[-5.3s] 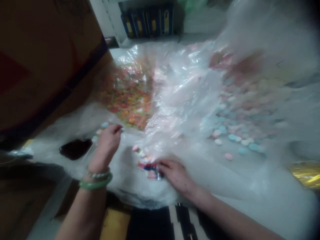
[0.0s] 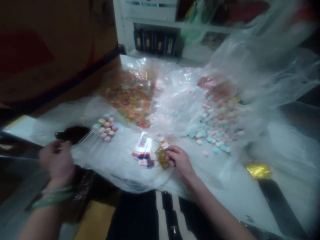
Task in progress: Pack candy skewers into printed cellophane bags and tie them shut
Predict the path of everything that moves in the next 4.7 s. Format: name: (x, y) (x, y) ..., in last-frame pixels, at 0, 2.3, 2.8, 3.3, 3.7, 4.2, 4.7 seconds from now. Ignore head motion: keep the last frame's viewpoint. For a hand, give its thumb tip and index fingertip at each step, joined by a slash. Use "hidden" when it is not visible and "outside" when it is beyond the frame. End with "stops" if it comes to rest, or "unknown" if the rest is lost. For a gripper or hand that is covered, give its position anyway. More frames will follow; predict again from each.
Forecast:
pastel candy skewer: hidden hidden (143, 140) (146, 142) (142, 150) (142, 153) (143, 156)
printed cellophane bag: (162, 142) hidden (133, 144) (128, 149) (124, 150) (124, 146) (125, 146)

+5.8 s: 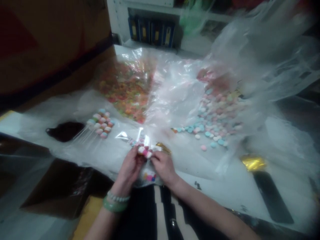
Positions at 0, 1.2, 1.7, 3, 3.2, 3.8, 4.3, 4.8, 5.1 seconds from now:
pastel candy skewer: (143, 151) (138, 149) (135, 149) (141, 149) (141, 149) (138, 146) (141, 145) (139, 149) (136, 148)
left hand: (139, 144)/(143, 145) (129, 142)/(134, 142) (124, 141)/(130, 139) (134, 141)/(140, 143) (134, 142)/(141, 145) (133, 140)/(134, 140) (139, 143)/(136, 141) (132, 143)/(133, 141) (128, 140)/(131, 140)
right hand: (152, 157)/(147, 158) (149, 159)/(148, 162) (147, 160)/(147, 163) (151, 159)/(154, 159) (151, 159)/(153, 159) (150, 157)/(151, 160) (151, 158)/(155, 157) (150, 159)/(150, 162) (149, 160)/(147, 162)

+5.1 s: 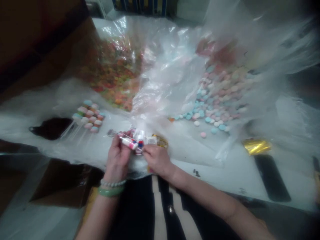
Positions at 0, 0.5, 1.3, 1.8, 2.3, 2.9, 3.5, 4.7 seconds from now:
pastel candy skewer: (128, 142) (134, 138) (127, 141) (123, 143) (125, 144) (126, 140) (119, 135) (132, 135)
printed cellophane bag: (125, 140) (132, 136) (126, 139) (121, 142) (123, 143) (127, 138) (119, 133) (132, 133)
left hand: (119, 134)/(121, 134) (131, 132)/(133, 134) (139, 141)/(140, 141) (137, 141)/(141, 140) (136, 150)/(136, 144) (128, 149)/(127, 153) (126, 144)/(125, 147) (134, 144)/(132, 149)
right hand: (144, 152)/(141, 155) (145, 148)/(142, 151) (146, 149)/(139, 149) (138, 153)/(136, 153) (139, 154)/(140, 152) (148, 132)/(145, 133) unknown

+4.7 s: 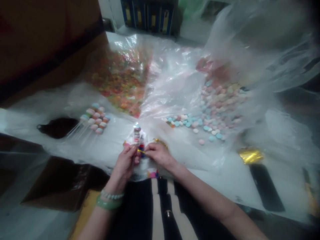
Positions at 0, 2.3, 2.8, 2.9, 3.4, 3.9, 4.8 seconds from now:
printed cellophane bag: (137, 136) (118, 162) (108, 198) (109, 188) hidden hidden hidden
printed cellophane bag: (153, 171) (153, 171) (153, 171) (153, 171) (153, 171) (152, 163) (102, 158)
left hand: (138, 146)/(135, 152) (113, 151)/(128, 147) (114, 187)/(110, 186) (101, 193)/(97, 193) (74, 169)/(68, 166) (151, 165)/(146, 169) (106, 154)/(114, 150)

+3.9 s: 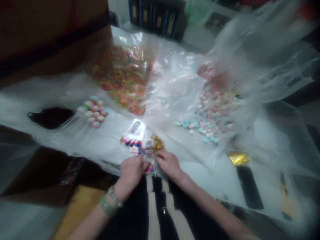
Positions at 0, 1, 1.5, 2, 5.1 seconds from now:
printed cellophane bag: (149, 160) (101, 151) (71, 161) (72, 162) (91, 137)
left hand: (147, 162)/(142, 166) (104, 148)/(111, 144) (70, 157)/(65, 154) (72, 160)/(68, 154) (100, 137)/(98, 136)
right hand: (157, 157)/(155, 160) (121, 152)/(118, 153) (69, 125)/(69, 125) (66, 125)/(68, 124) (122, 128)/(120, 128)

